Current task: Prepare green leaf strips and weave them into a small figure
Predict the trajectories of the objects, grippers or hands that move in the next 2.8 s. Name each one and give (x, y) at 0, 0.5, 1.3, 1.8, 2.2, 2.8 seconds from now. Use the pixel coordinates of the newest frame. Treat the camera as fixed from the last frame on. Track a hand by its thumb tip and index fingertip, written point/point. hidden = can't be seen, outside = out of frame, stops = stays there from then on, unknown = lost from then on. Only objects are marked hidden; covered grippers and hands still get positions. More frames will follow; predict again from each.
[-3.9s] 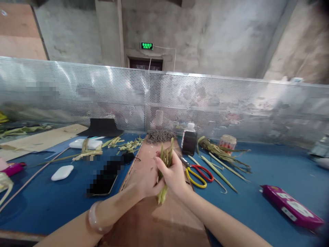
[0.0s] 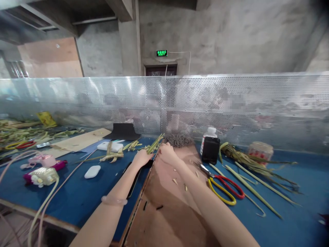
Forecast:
bundle of green leaf strips: (151, 149) (155, 152) (158, 152) (153, 149) (151, 147) (142, 150)
left hand: (153, 155)/(152, 153) (158, 159)/(157, 157) (160, 159)/(159, 157) (162, 146)/(165, 151) (162, 154)/(165, 153) (154, 155)/(149, 160)
right hand: (157, 153)/(158, 149) (163, 141)/(163, 142) (176, 126)/(177, 130) (173, 129)/(173, 132) (187, 138)/(185, 142) (216, 185)/(218, 183)

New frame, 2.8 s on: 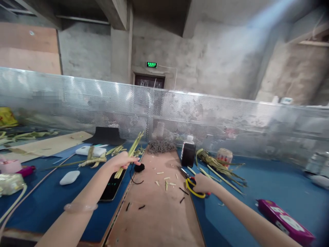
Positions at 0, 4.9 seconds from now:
bundle of green leaf strips: (130, 154) (143, 161)
red and yellow scissors: (193, 183) (157, 178)
left hand: (140, 159)/(135, 164) (149, 168)/(145, 172)
right hand: (192, 185)/(194, 183) (149, 180)/(148, 173)

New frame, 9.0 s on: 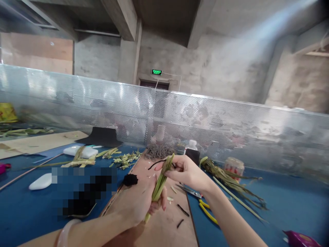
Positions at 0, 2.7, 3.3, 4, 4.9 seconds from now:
bundle of green leaf strips: (160, 185) (158, 175) (148, 187) (139, 181) (151, 171)
piece of black string: (157, 163) (166, 148) (174, 169) hidden (155, 169)
left hand: (156, 172)/(163, 207) (157, 171)/(159, 186) (166, 182)/(160, 184) (156, 173)/(160, 171) (154, 164)/(159, 171)
right hand: (165, 175)/(154, 170) (163, 151)/(167, 162) (182, 150)/(178, 147) (168, 173)/(161, 164) (160, 170)/(157, 176)

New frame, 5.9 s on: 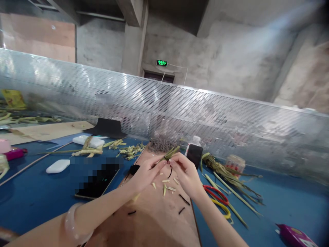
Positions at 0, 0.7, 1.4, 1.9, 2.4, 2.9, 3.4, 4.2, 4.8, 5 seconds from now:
bundle of green leaf strips: (157, 168) (153, 173) (152, 180) (151, 176) (151, 177) (150, 177) (150, 176) (151, 176) (153, 180) (155, 182)
piece of black string: (170, 169) (169, 168) (167, 162) (165, 160) (166, 168) (164, 162) (166, 162) (167, 163) (170, 177) (172, 180)
left hand: (165, 161)/(169, 157) (166, 159)/(163, 169) (163, 155)/(160, 170) (163, 156)/(161, 160) (164, 157)/(161, 159) (162, 155)/(159, 159) (164, 157)/(162, 160) (164, 159)/(158, 165) (169, 172)/(164, 177) (171, 180)/(168, 184)
right hand: (172, 161)/(169, 166) (170, 163)/(169, 171) (171, 164)/(169, 172) (170, 165)/(170, 171) (170, 163)/(170, 172) (173, 164)/(169, 173) (166, 165)/(165, 166) (172, 162)/(169, 166) (171, 167)/(168, 172) (169, 170)/(170, 177)

